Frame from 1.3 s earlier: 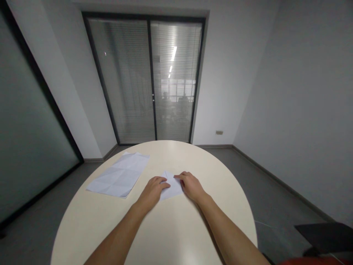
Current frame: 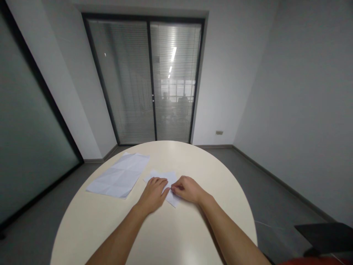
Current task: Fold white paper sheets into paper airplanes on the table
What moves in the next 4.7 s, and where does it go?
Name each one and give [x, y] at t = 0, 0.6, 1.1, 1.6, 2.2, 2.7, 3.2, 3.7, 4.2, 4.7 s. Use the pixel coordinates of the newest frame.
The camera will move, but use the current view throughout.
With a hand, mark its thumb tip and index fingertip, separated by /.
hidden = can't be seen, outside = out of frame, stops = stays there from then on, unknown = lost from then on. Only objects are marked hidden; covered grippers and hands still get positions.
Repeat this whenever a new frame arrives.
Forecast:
folded white paper sheet: [168, 185] [166, 185] [166, 183] [166, 181] [167, 181] [168, 181] [169, 180] [171, 178] [171, 175] [170, 178]
left hand: [169, 188]/[170, 183] [168, 193]/[170, 185] [169, 193]/[169, 186] [168, 192]/[170, 186] [167, 194]/[170, 186] [166, 192]/[170, 186] [161, 190]/[165, 187] [162, 181]/[162, 185] [158, 180]/[159, 178] [157, 177]/[154, 172]
right hand: [174, 189]/[174, 193] [179, 181]/[175, 178] [178, 181]/[177, 185] [174, 185]/[172, 183] [173, 195]/[171, 181] [179, 185]/[174, 181] [180, 182]/[177, 182] [182, 180]/[179, 180] [184, 173]/[182, 172] [186, 172]/[188, 164]

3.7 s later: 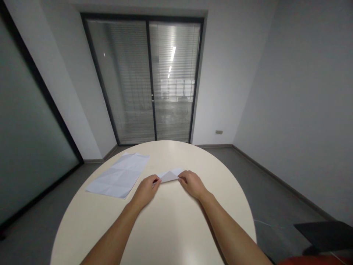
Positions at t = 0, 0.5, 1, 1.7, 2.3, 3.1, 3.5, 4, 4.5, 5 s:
folded white paper sheet: [169, 177] [169, 174] [169, 177] [171, 184] [170, 189] [170, 189] [171, 187] [169, 184] stops
left hand: [160, 180]/[161, 184] [157, 179]/[158, 177] [155, 175]/[153, 171] [160, 188]/[168, 181] [164, 191]/[173, 187] [165, 191]/[171, 185] [164, 188]/[168, 183] [161, 185]/[162, 177] [155, 182]/[155, 180] [158, 185]/[162, 179]
right hand: [180, 179]/[178, 179] [183, 172]/[181, 171] [185, 171]/[186, 162] [185, 175]/[183, 168] [174, 184]/[167, 177] [173, 187]/[172, 176] [179, 180]/[178, 174] [177, 183]/[176, 175] [180, 180]/[179, 175] [185, 178]/[185, 174]

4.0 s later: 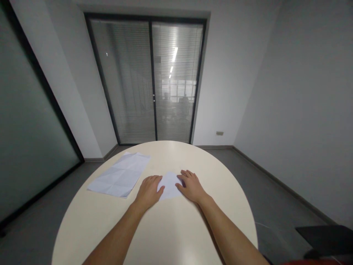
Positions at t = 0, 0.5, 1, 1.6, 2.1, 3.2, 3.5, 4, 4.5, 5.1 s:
left hand: [162, 186]/[163, 178] [156, 183]/[156, 181] [159, 186]/[163, 180] [166, 192]/[169, 184] [165, 191]/[169, 183] [165, 190]/[167, 182] [165, 191]/[166, 181] [157, 185]/[158, 179] [152, 183]/[149, 181] [152, 184]/[151, 182]
right hand: [177, 184]/[177, 176] [181, 181]/[180, 176] [186, 179]/[186, 176] [186, 179]/[184, 175] [185, 178]/[182, 178] [181, 180]/[181, 181] [185, 181]/[180, 179] [183, 181]/[181, 182] stops

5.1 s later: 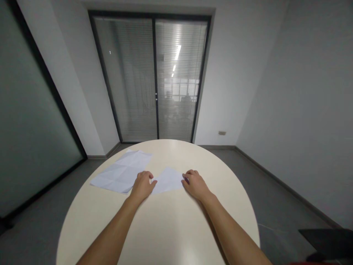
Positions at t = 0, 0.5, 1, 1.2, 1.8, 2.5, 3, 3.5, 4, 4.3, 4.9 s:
folded white paper sheet: [168, 181] [168, 180] [170, 180] [170, 180] [170, 179] [171, 176] stops
left hand: [154, 180]/[153, 179] [154, 181]/[156, 177] [156, 180]/[157, 182] [159, 182]/[158, 183] [159, 184]/[159, 186] [166, 185]/[163, 180] [165, 184]/[163, 180] [165, 184]/[163, 180] [165, 182]/[163, 181] [165, 181]/[161, 183] [164, 179]/[161, 180]
right hand: [184, 180]/[183, 181] [183, 180]/[183, 180] [184, 180]/[185, 182] [184, 180]/[184, 180] [183, 179]/[183, 179] [182, 179]/[183, 172] [181, 181]/[182, 173] [179, 185]/[181, 175] [181, 182]/[183, 184] [184, 181]/[183, 177] [187, 177]/[185, 171]

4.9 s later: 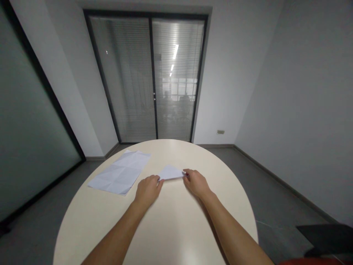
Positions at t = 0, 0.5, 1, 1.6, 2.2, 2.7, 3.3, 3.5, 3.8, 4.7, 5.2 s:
folded white paper sheet: [170, 174] [171, 174] [171, 175] [171, 175] [171, 175] [173, 174] [171, 175] [170, 177] [170, 182] [171, 185] [169, 182]
left hand: [162, 180]/[160, 181] [157, 180]/[158, 181] [157, 180]/[158, 177] [157, 182]/[158, 177] [156, 182]/[159, 175] [161, 184]/[167, 182] [165, 183]/[166, 182] [166, 183]/[166, 180] [168, 187]/[168, 180] [171, 190]/[169, 184] [169, 191]/[169, 182]
right hand: [186, 177]/[184, 171] [187, 175]/[184, 170] [187, 174]/[186, 169] [187, 175]/[187, 169] [188, 176]/[187, 169] [170, 191]/[165, 181] [177, 183]/[177, 183] [178, 182]/[180, 187] [175, 185]/[178, 190] [178, 183]/[175, 175] [178, 184]/[175, 179]

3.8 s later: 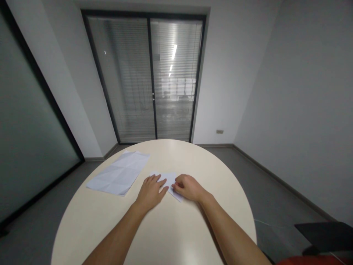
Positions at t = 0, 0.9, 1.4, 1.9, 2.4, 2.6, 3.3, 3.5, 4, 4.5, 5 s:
folded white paper sheet: [169, 183] [170, 185] [168, 183] [168, 183] [170, 182] [171, 180] [171, 179] [171, 177] [170, 176] stops
left hand: [167, 187]/[167, 180] [170, 190]/[168, 184] [168, 191]/[168, 182] [168, 191]/[169, 183] [168, 189]/[171, 184] [168, 186]/[171, 184] [164, 183]/[167, 182] [162, 180]/[165, 180] [160, 178]/[162, 175] [156, 180]/[157, 173] [154, 181]/[155, 174]
right hand: [174, 185]/[177, 190] [177, 183]/[174, 175] [177, 184]/[174, 179] [175, 185]/[174, 180] [172, 195]/[170, 178] [175, 190]/[172, 180] [177, 179]/[180, 182] [177, 180]/[175, 175] [180, 177]/[177, 172] [183, 176]/[180, 170] [184, 177]/[183, 172]

